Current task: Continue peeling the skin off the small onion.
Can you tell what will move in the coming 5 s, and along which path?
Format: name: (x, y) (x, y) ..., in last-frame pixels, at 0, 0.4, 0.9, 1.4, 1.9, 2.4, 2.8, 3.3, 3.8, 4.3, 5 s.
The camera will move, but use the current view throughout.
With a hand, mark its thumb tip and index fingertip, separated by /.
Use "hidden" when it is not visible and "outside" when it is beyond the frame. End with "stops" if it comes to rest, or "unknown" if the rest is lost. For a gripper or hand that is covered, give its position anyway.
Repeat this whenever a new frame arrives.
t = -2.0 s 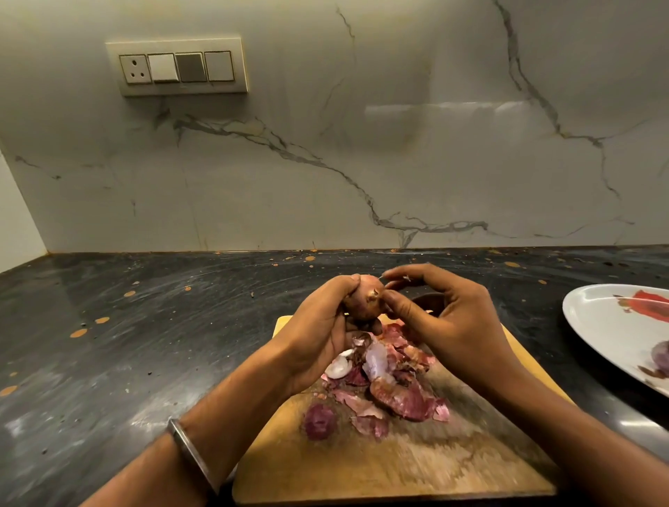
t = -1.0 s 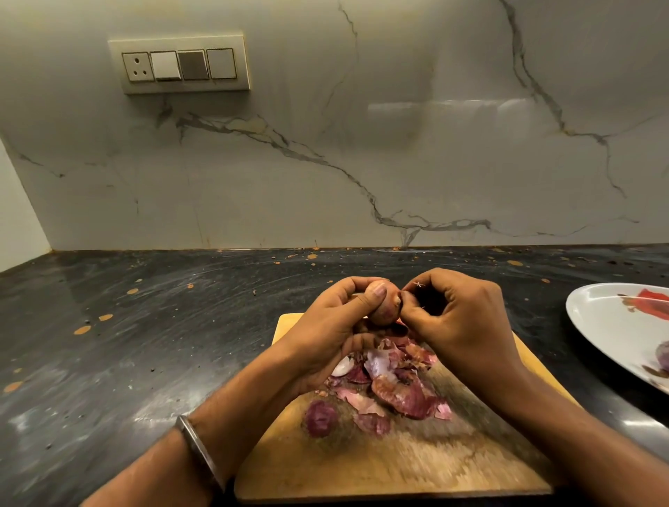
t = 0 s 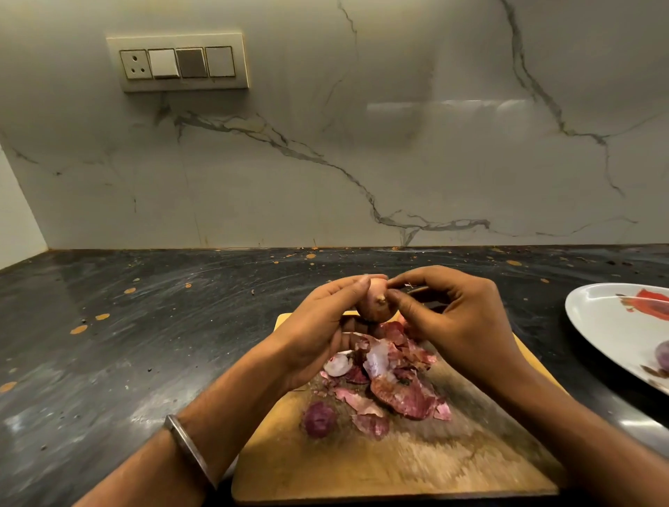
left hand: (370, 286)/(392, 284) (372, 286)/(384, 288) (380, 291)/(386, 299) (372, 285)/(386, 287) (384, 298)/(387, 290) (371, 291)/(390, 279) (359, 286)/(378, 272) (377, 296)/(382, 283) (383, 298)/(388, 281) (359, 287)/(376, 278) (372, 283)/(388, 279)
right hand: (394, 297)/(390, 282) (397, 300)/(389, 286) (395, 309)/(393, 303) (397, 295)/(389, 284) (397, 302)/(401, 303) (406, 294)/(409, 296) (395, 293)/(392, 291) (395, 295)/(392, 299) (403, 296)/(407, 301) (409, 299)/(410, 295) (392, 295)/(386, 279)

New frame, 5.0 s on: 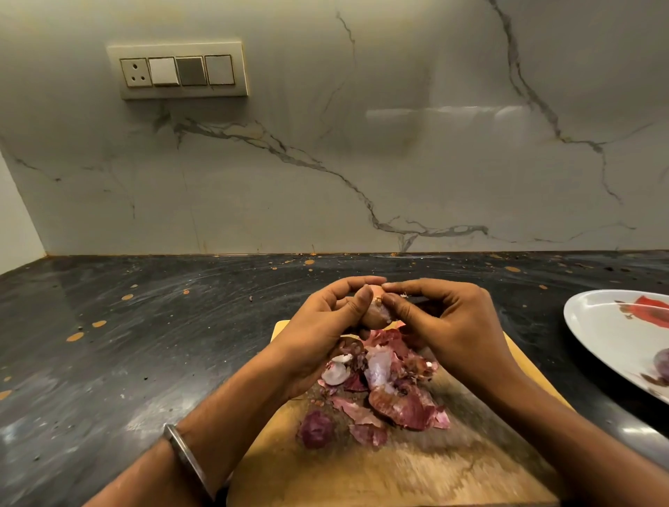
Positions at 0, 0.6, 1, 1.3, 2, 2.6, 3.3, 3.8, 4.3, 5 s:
small red onion: (375, 307) (378, 318) (377, 312) (374, 313) (378, 316) (379, 316) (376, 311) (379, 316) (378, 314) (362, 295)
left hand: (369, 291)/(386, 286) (379, 300)/(391, 301) (373, 297)/(384, 294) (369, 294)/(383, 295) (375, 303)/(388, 294) (377, 304)/(389, 297) (377, 305)/(384, 289) (380, 309)/(389, 294) (377, 306)/(390, 291) (359, 287)/(371, 276)
right hand: (390, 303)/(383, 287) (386, 318)/(388, 311) (392, 305)/(386, 296) (391, 307)/(381, 294) (394, 300)/(390, 299) (391, 304)/(388, 304) (392, 297)/(384, 302) (393, 299)/(393, 315) (397, 296)/(391, 299) (381, 308)/(385, 303)

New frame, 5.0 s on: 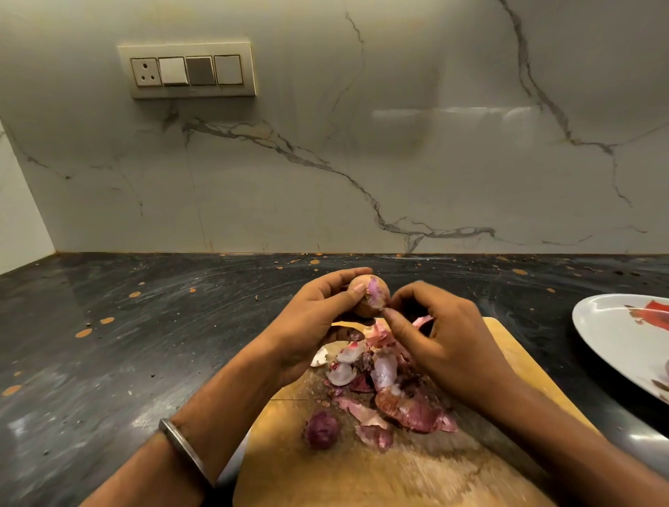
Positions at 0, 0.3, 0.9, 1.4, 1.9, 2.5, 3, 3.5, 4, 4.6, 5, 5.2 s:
small red onion: (369, 296) (379, 308) (385, 316) (385, 314) (388, 322) (386, 317) (384, 312) (382, 307) (385, 315) (386, 315) (387, 306) (382, 304)
left hand: (366, 288)/(379, 277) (383, 307)/(388, 291) (391, 321)/(390, 301) (385, 314)/(389, 300) (393, 325)/(394, 303) (386, 317)/(393, 300) (380, 310)/(389, 289) (382, 309)/(382, 289) (388, 318)/(387, 297) (389, 318)/(389, 296) (381, 307)/(387, 283) (379, 300)/(388, 280)
right hand: (388, 309)/(392, 304) (394, 302)/(386, 285) (399, 306)/(397, 304) (399, 299)/(396, 309) (405, 309)/(402, 316) (401, 302)/(399, 306) (398, 298)/(388, 296) (401, 297)/(382, 282) (404, 302)/(385, 294) (399, 300)/(382, 299) (408, 295)/(388, 292) (402, 296)/(387, 289)

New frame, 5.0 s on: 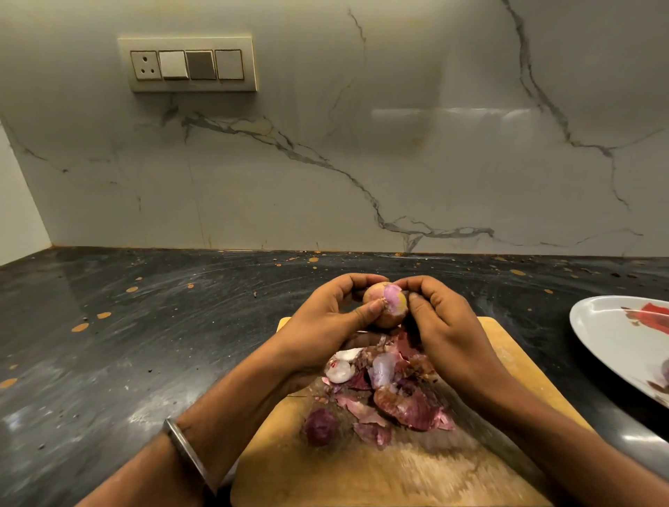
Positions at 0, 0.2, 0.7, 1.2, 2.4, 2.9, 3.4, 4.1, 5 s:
small red onion: (386, 304) (381, 301) (379, 297) (378, 292) (390, 303) (393, 309) (390, 310) (387, 308) (384, 315)
left hand: (380, 304)/(386, 281) (378, 297)/(387, 278) (378, 302)/(388, 278) (375, 297)/(386, 275) (370, 295)/(381, 270) (373, 296)/(387, 284) (363, 305)/(383, 288) (360, 298)/(374, 290) (362, 298)/(376, 291)
right hand: (407, 293)/(387, 290) (401, 294)/(386, 287) (402, 294)/(390, 289) (402, 298)/(392, 295) (381, 313)/(390, 296) (376, 333)/(400, 300) (374, 335)/(396, 302) (383, 324)/(386, 287) (375, 325)/(379, 281)

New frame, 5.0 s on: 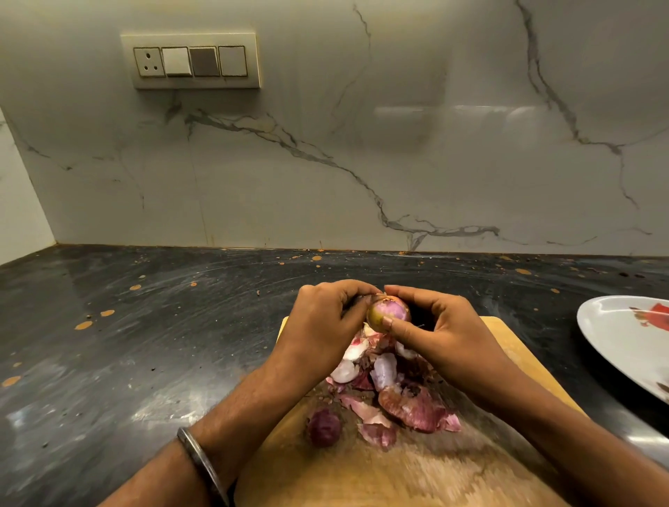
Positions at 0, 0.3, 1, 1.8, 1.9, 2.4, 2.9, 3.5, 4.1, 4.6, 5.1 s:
small red onion: (389, 315) (386, 314) (386, 315) (383, 317) (384, 317) (386, 315) (387, 312) (384, 307) (382, 304) (387, 300) (389, 302)
left hand: (367, 297)/(381, 290) (368, 297)/(378, 291) (370, 300)/(381, 296) (369, 295)/(377, 297) (368, 295)/(376, 295) (368, 294)/(382, 294) (368, 297)/(387, 293) (370, 308)/(381, 287) stops
right hand: (380, 324)/(384, 280) (382, 329)/(386, 295) (378, 331)/(387, 295) (377, 335)/(382, 297) (377, 334)/(383, 296) (378, 333)/(383, 294) (380, 331)/(386, 291) (383, 327)/(388, 288) (386, 322)/(384, 285) stops

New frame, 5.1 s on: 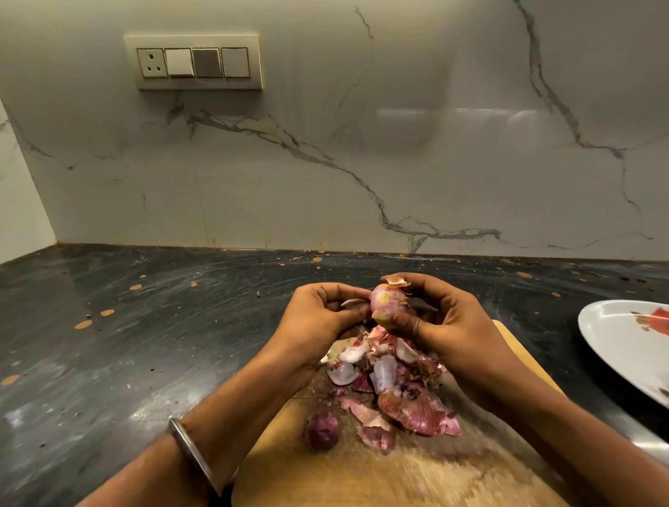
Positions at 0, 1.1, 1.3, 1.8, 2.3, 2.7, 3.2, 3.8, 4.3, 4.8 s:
small red onion: (390, 304) (399, 313) (396, 314) (392, 320) (388, 317) (390, 318) (391, 311) (391, 315) (387, 314) (385, 310)
left hand: (371, 312)/(378, 301) (380, 314)/(389, 295) (371, 307)/(381, 296) (373, 303)/(385, 297) (364, 294)/(379, 290) (363, 295)/(372, 306) (378, 300)/(386, 291) (371, 301)/(392, 296) (362, 301)/(381, 294) (361, 304)/(370, 297)
right hand: (390, 321)/(385, 282) (392, 325)/(395, 291) (397, 316)/(392, 290) (394, 316)/(388, 298) (390, 318)/(385, 295) (396, 312)/(390, 294) (402, 308)/(391, 285) (394, 311)/(385, 288) (389, 319)/(384, 284) (391, 322)/(385, 291)

